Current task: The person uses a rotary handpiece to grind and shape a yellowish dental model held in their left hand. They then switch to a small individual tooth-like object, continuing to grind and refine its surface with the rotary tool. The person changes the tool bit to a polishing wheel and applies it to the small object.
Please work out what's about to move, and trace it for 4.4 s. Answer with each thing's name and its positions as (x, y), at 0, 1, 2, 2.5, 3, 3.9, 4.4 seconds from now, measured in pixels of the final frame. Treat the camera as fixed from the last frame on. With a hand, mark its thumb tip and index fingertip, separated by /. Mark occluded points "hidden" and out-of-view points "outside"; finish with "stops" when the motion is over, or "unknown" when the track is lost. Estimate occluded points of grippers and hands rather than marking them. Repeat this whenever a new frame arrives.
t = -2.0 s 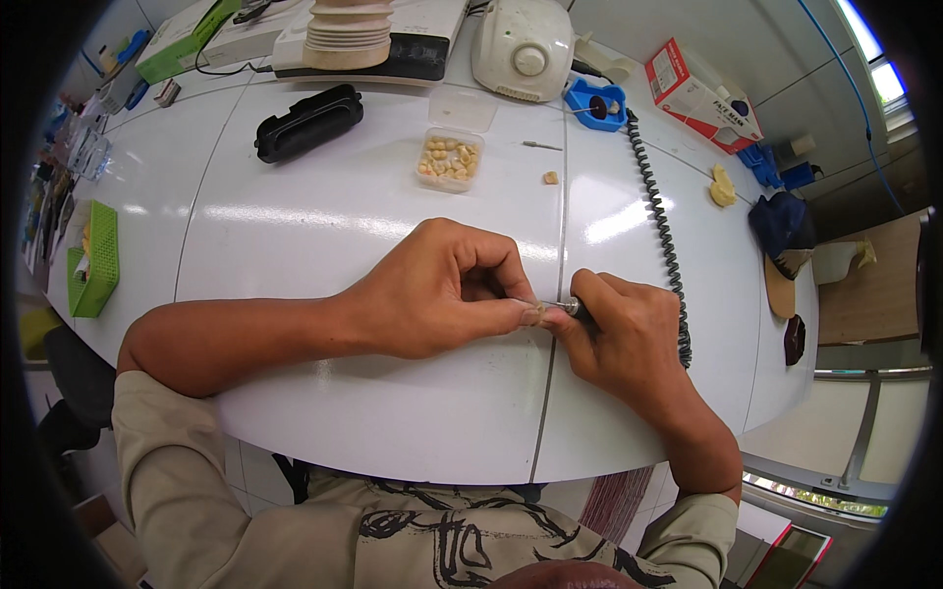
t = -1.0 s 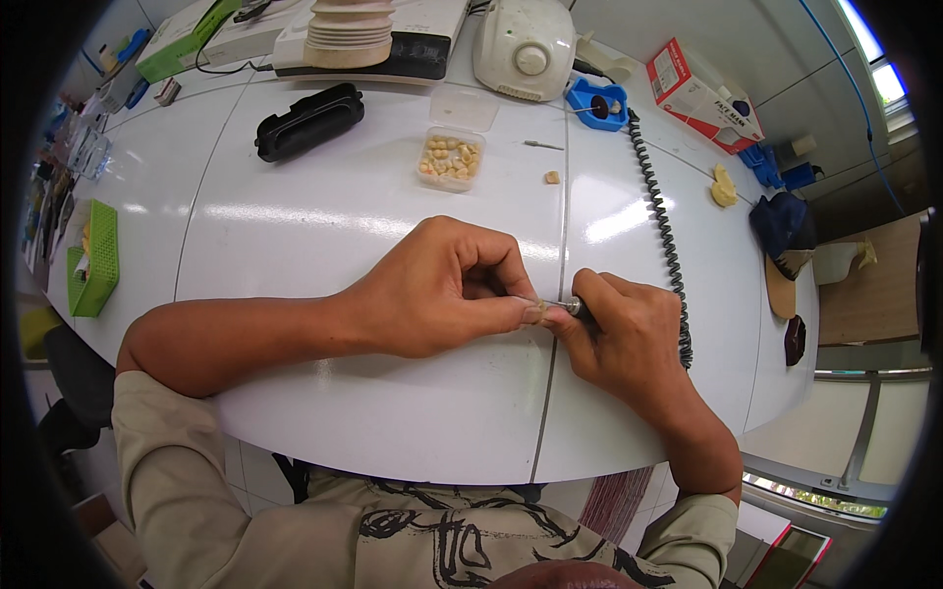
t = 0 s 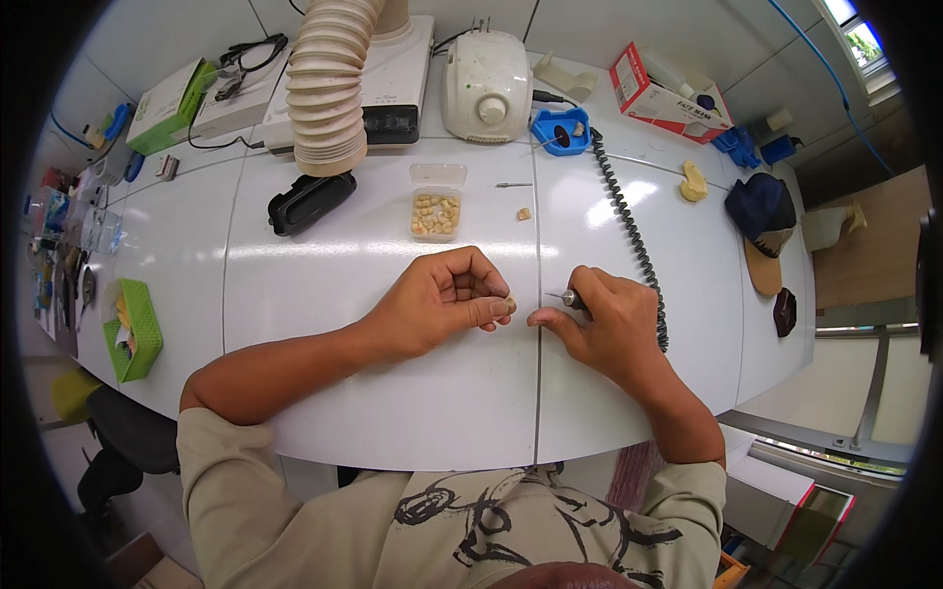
dark rotary handpiece with coiled cord: (578, 300) (612, 265) (613, 264) (604, 264) (595, 273) stops
small yellowish tooth piece: (510, 305) (562, 238) (552, 233) (551, 251) stops
thin metal bur: (553, 294) (590, 251) (591, 246) (583, 250) (571, 261) stops
left hand: (504, 307)/(501, 294) (546, 246)/(543, 232) (544, 237)/(540, 232) (539, 260)/(534, 254) (537, 275)/(528, 261) (541, 273)/(546, 248) (543, 271)/(549, 248)
right hand: (526, 322)/(583, 308) (580, 269)/(618, 265) (582, 267)/(617, 265) (571, 278)/(602, 268) (569, 281)/(595, 274) stops

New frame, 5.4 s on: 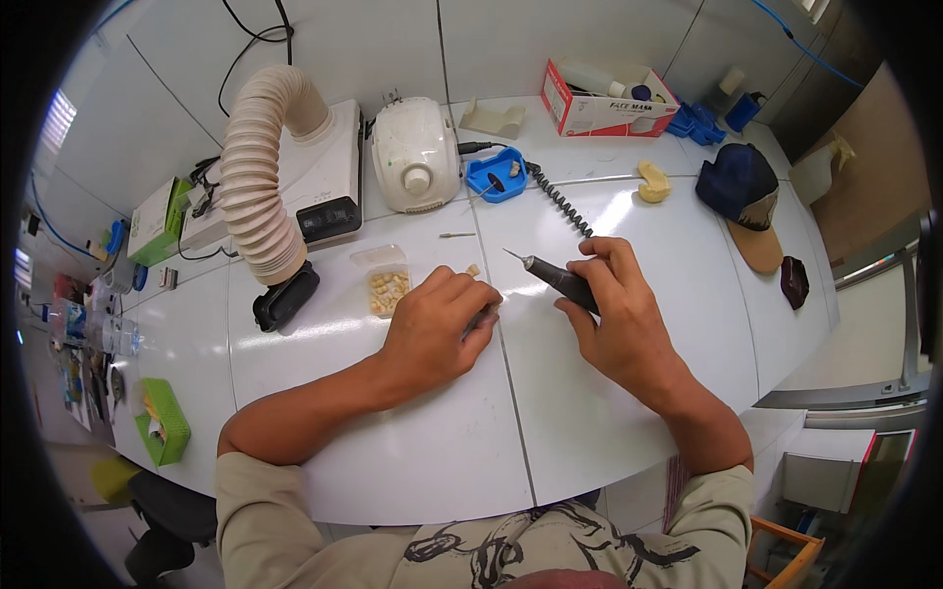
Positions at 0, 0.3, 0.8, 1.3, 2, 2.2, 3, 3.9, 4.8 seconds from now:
dark rotary handpiece with coiled cord: (567, 283) (580, 258) (534, 345) (503, 366) (518, 424) (546, 319) (589, 227) (569, 220) (576, 220)
thin metal bur: (513, 255) (529, 225) (452, 351) (420, 379) (435, 441) (463, 320) hidden (496, 251) (496, 251)
brown polishing wheel bit: (495, 183) (495, 183) (495, 183) (495, 183) (495, 183) (495, 183) (495, 183) (493, 155) (527, 169)
left hand: (488, 319)/(492, 303) (490, 319)/(492, 301) (521, 398)/(461, 351) (529, 402)/(471, 377) (533, 453)/(483, 414) (520, 387)/(503, 306) (475, 231)/(456, 230) (484, 176)/(478, 149) (515, 175)/(511, 168)
right hand: (569, 303)/(577, 271) (572, 277)/(582, 241) (523, 378)/(547, 327) (522, 374)/(541, 352) (545, 438)/(552, 415) (559, 337)/(572, 321) (594, 246)/(609, 236) (560, 243)/(591, 237) (553, 248)/(592, 246)

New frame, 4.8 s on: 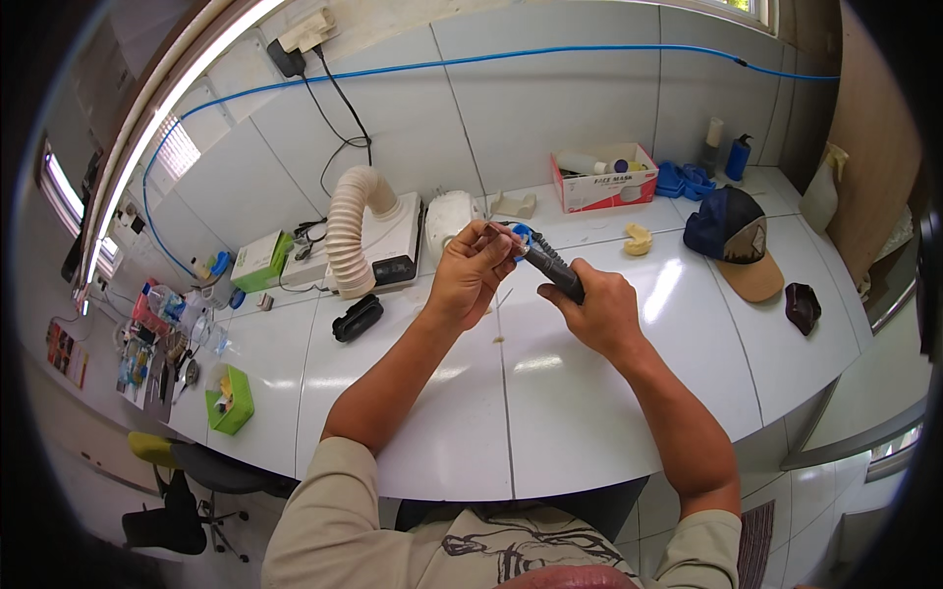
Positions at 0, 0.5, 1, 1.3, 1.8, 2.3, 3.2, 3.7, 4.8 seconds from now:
dark rotary handpiece with coiled cord: (557, 269) (555, 270) (555, 278) (557, 276) (552, 271) (574, 263) (574, 334) (573, 335) (566, 330)
brown polishing wheel bit: (497, 228) (498, 230) (508, 233) (506, 235) (510, 234) (529, 224) (535, 337) (537, 342) (537, 325)
left hand: (501, 237)/(500, 233) (511, 246)/(511, 235) (511, 247)/(506, 231) (508, 245)/(501, 231) (509, 249)/(502, 231) (499, 333)/(492, 315) (498, 337)/(498, 328) stops
right hand: (540, 290)/(573, 289) (543, 283)/(567, 286) (539, 292)/(561, 283) (540, 287)/(562, 272) (559, 270)/(566, 279) (552, 270)/(571, 255) (556, 350)/(582, 334) (551, 353)/(574, 334) (545, 341)/(574, 336)

